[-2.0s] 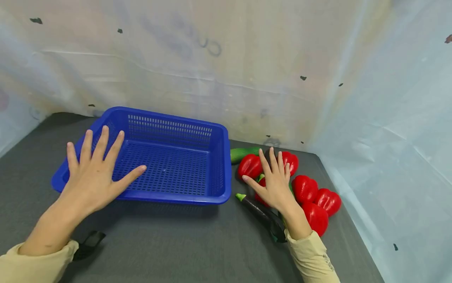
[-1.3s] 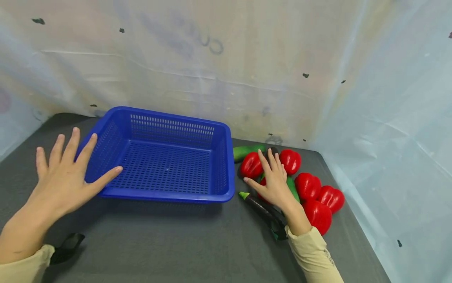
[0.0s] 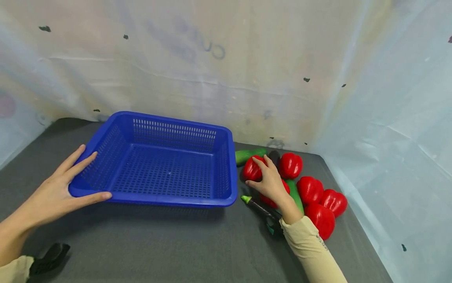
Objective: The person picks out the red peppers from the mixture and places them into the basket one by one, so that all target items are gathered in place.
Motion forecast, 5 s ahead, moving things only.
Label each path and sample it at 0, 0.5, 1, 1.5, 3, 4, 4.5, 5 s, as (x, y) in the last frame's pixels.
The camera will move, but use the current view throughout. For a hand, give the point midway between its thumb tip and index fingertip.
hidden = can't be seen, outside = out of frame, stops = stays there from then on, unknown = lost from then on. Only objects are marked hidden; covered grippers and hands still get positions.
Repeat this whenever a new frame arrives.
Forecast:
red bell pepper: (255, 169) (255, 169) (254, 161) (254, 155) (240, 136) (207, 120) (186, 120) (164, 128)
right hand: (246, 170) (247, 169) (247, 163) (248, 157) (233, 139) (200, 122) (178, 123) (157, 130)

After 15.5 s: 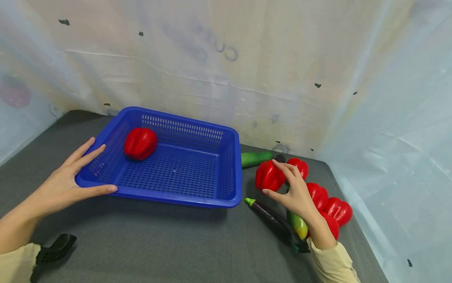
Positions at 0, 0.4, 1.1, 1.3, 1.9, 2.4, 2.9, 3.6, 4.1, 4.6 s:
red bell pepper: (270, 177) (267, 170) (257, 159) (253, 155) (239, 149) (223, 142) (207, 137) (191, 135) (184, 138) (183, 142)
right hand: (265, 177) (261, 170) (252, 159) (248, 156) (231, 149) (216, 142) (199, 136) (181, 134) (175, 137) (173, 140)

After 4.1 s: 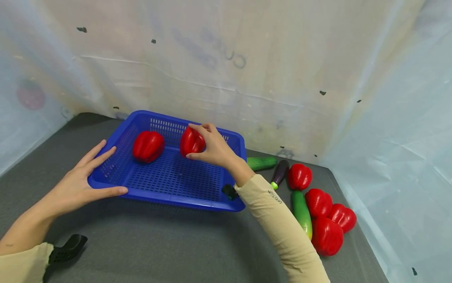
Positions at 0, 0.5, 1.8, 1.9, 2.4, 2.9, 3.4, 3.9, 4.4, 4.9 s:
red bell pepper: (193, 141) (191, 146) (188, 153) stops
right hand: (183, 140) (181, 144) (179, 149) (179, 147) (182, 140) (187, 137) (198, 137) (210, 137) (225, 142) (244, 147)

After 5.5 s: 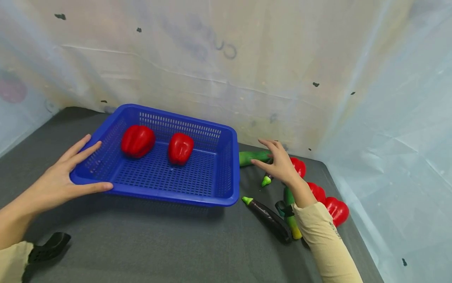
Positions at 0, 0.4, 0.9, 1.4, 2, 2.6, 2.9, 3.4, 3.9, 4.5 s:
red bell pepper: (295, 170) (295, 170) (295, 170) (295, 170) (295, 170) (293, 169) (293, 169) (293, 169) (295, 160) (297, 151)
right hand: (251, 151) (257, 156) (262, 159) (269, 162) (280, 163) (284, 165) (283, 166) (282, 166) (286, 158) (289, 149)

